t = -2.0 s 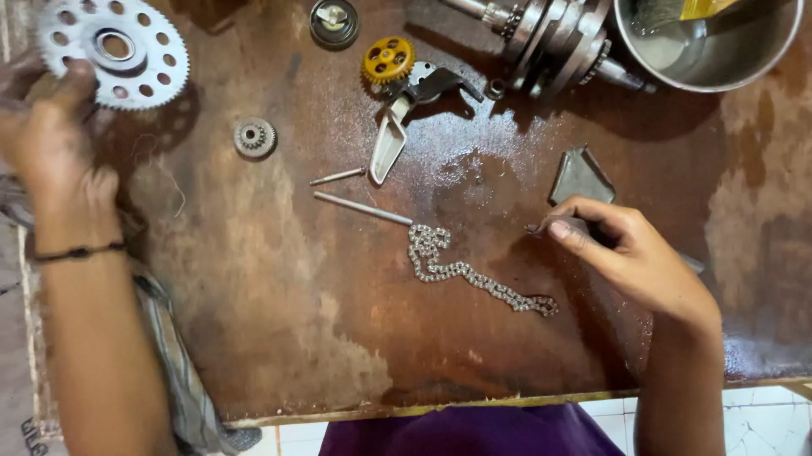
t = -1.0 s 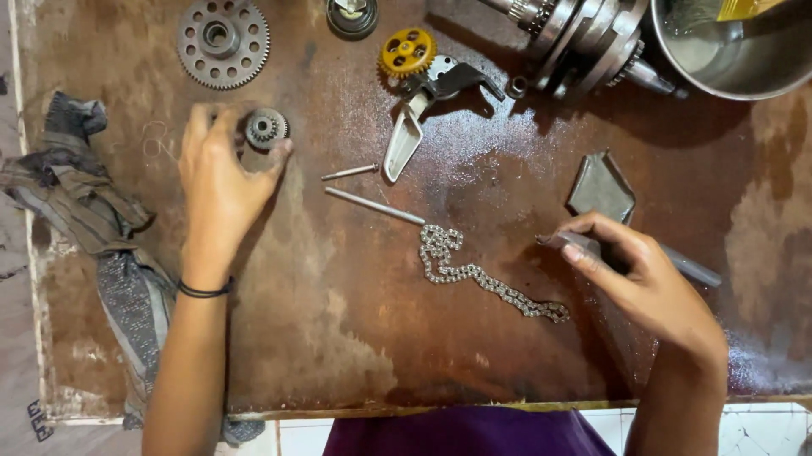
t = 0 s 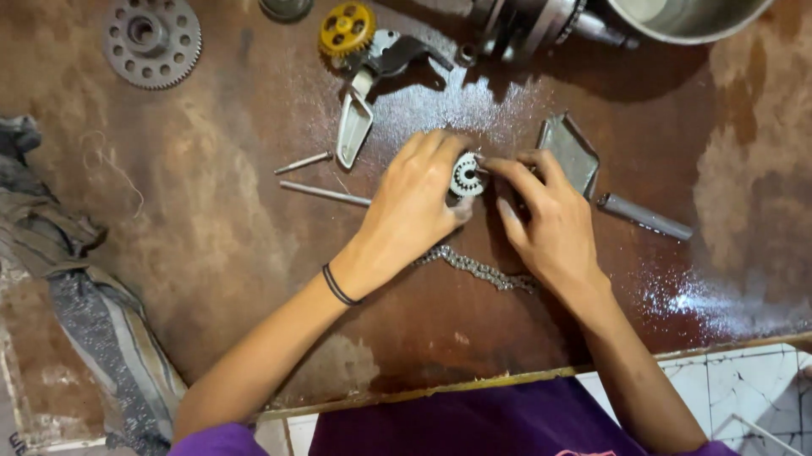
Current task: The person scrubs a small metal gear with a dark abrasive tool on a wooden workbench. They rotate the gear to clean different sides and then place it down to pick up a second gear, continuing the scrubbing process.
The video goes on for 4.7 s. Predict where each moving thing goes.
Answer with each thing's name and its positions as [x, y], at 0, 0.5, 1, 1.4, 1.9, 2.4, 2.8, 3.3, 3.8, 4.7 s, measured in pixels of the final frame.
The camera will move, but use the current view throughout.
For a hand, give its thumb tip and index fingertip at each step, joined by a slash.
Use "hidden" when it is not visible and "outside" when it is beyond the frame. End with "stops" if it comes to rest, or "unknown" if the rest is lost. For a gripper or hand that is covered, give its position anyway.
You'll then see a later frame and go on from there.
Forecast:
dark folded sandpaper: [500, 180] [513, 188] [518, 196] [505, 170] [497, 182] [507, 184] [499, 184] [506, 187] [513, 195] [512, 205]
left hand: [468, 199]/[466, 145] [476, 198]/[469, 150] [474, 201]/[467, 150] [475, 202]/[466, 151] [479, 200]/[475, 121] [477, 201]/[467, 114] [477, 200]/[463, 115] [475, 207]/[464, 143] [477, 208]/[460, 162] [474, 210]/[460, 163]
right hand: [500, 202]/[494, 165] [510, 199]/[501, 173] [510, 204]/[517, 185] [513, 169]/[522, 155] [480, 198]/[487, 160] [502, 184]/[499, 163] [492, 183]/[484, 157] [502, 188]/[495, 162] [506, 198]/[501, 174] [505, 201]/[502, 181]

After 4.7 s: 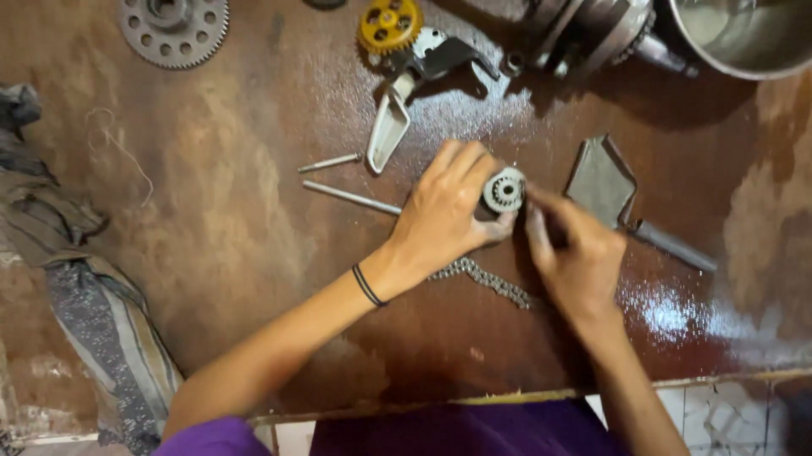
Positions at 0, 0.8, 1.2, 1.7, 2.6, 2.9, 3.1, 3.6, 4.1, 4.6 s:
small stepped metal gear: [505, 190] [508, 180] [506, 187] [506, 178] [502, 176] [501, 170] [501, 173] stops
dark folded sandpaper: [543, 213] [545, 204] [545, 206] [549, 201] [541, 195] [522, 196] [519, 200] [522, 187] [511, 194] [508, 191]
left hand: [503, 216]/[494, 165] [509, 212]/[489, 153] [485, 212]/[509, 159] [497, 207]/[500, 152] [502, 207]/[484, 157] [496, 206]/[481, 156] [495, 210]/[482, 162] [501, 206]/[480, 159] [495, 211]/[481, 158] [493, 210]/[479, 154]
right hand: [534, 208]/[534, 187] [544, 201]/[545, 186] [530, 198]/[533, 180] [543, 194]/[545, 178] [529, 187]/[533, 174] [509, 195]/[517, 182] [510, 194]/[515, 180] [517, 179]/[521, 160] [517, 204]/[511, 168] [528, 209]/[510, 167]

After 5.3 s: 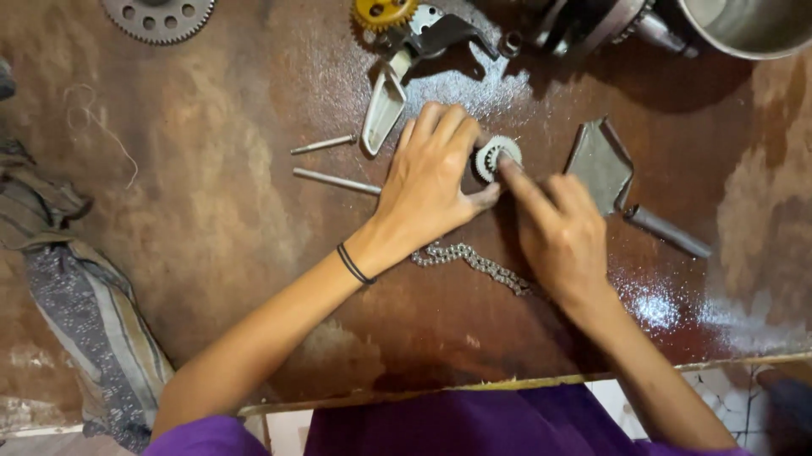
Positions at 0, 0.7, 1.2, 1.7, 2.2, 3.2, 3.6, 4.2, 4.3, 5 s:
dark folded sandpaper: [506, 175] [506, 163] [503, 173] [496, 178] [500, 167] [502, 158] [506, 168] [508, 172] [510, 170] [502, 175]
right hand: [524, 199]/[507, 161] [521, 200]/[492, 161] [516, 200]/[490, 170] [519, 207]/[486, 173] [535, 196]/[500, 154] [535, 187]/[498, 146] [536, 201]/[498, 162] [541, 213]/[499, 167] [545, 203]/[507, 160] [527, 201]/[502, 155]

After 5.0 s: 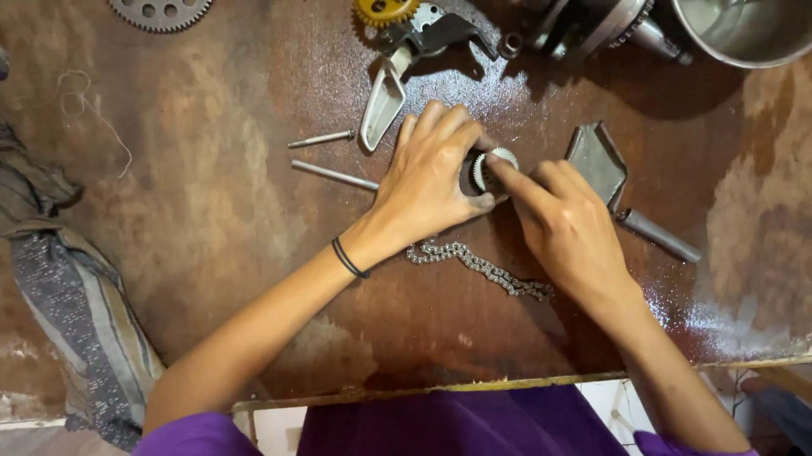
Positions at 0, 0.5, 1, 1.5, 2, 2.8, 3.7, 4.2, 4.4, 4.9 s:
left hand: [494, 201]/[477, 132] [489, 201]/[482, 143] [494, 201]/[485, 144] [495, 202]/[482, 144] [498, 201]/[483, 138] [493, 199]/[479, 149] stops
right hand: [523, 203]/[499, 158] [529, 194]/[495, 158] [532, 200]/[497, 161] [525, 203]/[495, 159] [532, 202]/[499, 156] [535, 210]/[513, 165] [536, 212]/[506, 165] [538, 197]/[504, 156] [527, 198]/[500, 164] [518, 197]/[484, 176]

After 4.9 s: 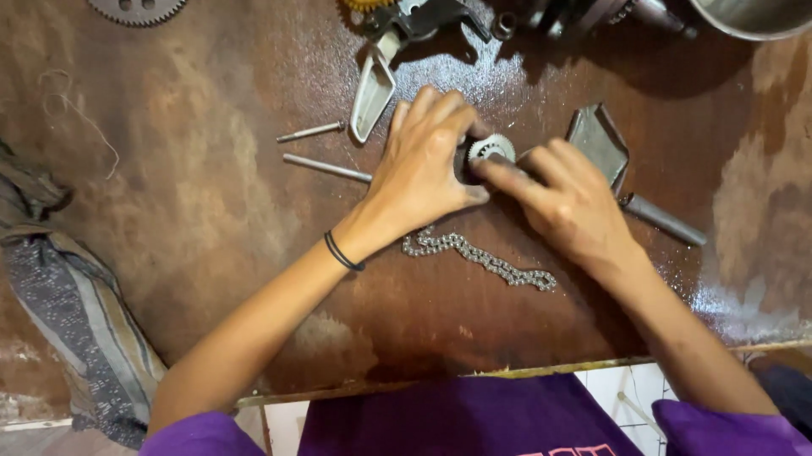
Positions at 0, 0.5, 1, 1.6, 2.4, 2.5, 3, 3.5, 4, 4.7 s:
dark folded sandpaper: [497, 165] [504, 157] [494, 169] [507, 161] [499, 169] [511, 159] [496, 166] [495, 164] [492, 178] [522, 152]
left hand: [483, 196]/[478, 138] [483, 196]/[478, 134] [483, 195]/[483, 135] [482, 195]/[484, 139] [484, 193]/[483, 137] [485, 194]/[483, 136] [482, 196]/[486, 135] [481, 194]/[483, 139] [483, 195]/[486, 138] [493, 199]/[482, 106]
right hand: [519, 185]/[484, 164] [541, 178]/[507, 147] [513, 189]/[485, 166] [534, 181]/[505, 146] [520, 199]/[487, 164] [539, 186]/[508, 147] [524, 194]/[496, 158] [531, 188]/[494, 156] [511, 201]/[482, 171] [529, 172]/[525, 130]

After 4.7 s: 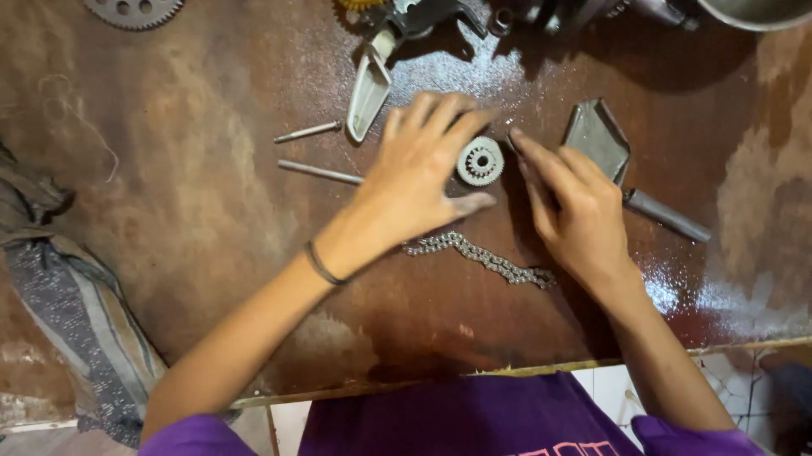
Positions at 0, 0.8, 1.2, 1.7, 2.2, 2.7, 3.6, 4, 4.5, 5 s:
small stepped metal gear: [480, 161] [487, 152] [479, 153] [485, 152] [486, 148] [476, 146] [479, 143] [481, 134] [478, 138] [476, 144]
dark folded sandpaper: [518, 151] [517, 168] [501, 175] [501, 186] [543, 169] [503, 164] [499, 165] [503, 153] [503, 137] [502, 160]
left hand: [489, 198]/[476, 105] [488, 187]/[462, 133] [484, 188]/[472, 119] [494, 184]/[465, 121] [475, 182]/[485, 104] [474, 180]/[474, 117] [482, 171]/[469, 113] [487, 168]/[462, 118] [489, 169]/[461, 116] [481, 175]/[472, 114]
right hand: [525, 171]/[520, 128] [512, 179]/[514, 135] [504, 200]/[507, 157] [507, 213]/[508, 170] [538, 172]/[546, 145] [512, 192]/[501, 145] [507, 195]/[501, 145] [510, 186]/[506, 134] [515, 172]/[503, 113] [520, 194]/[501, 148]

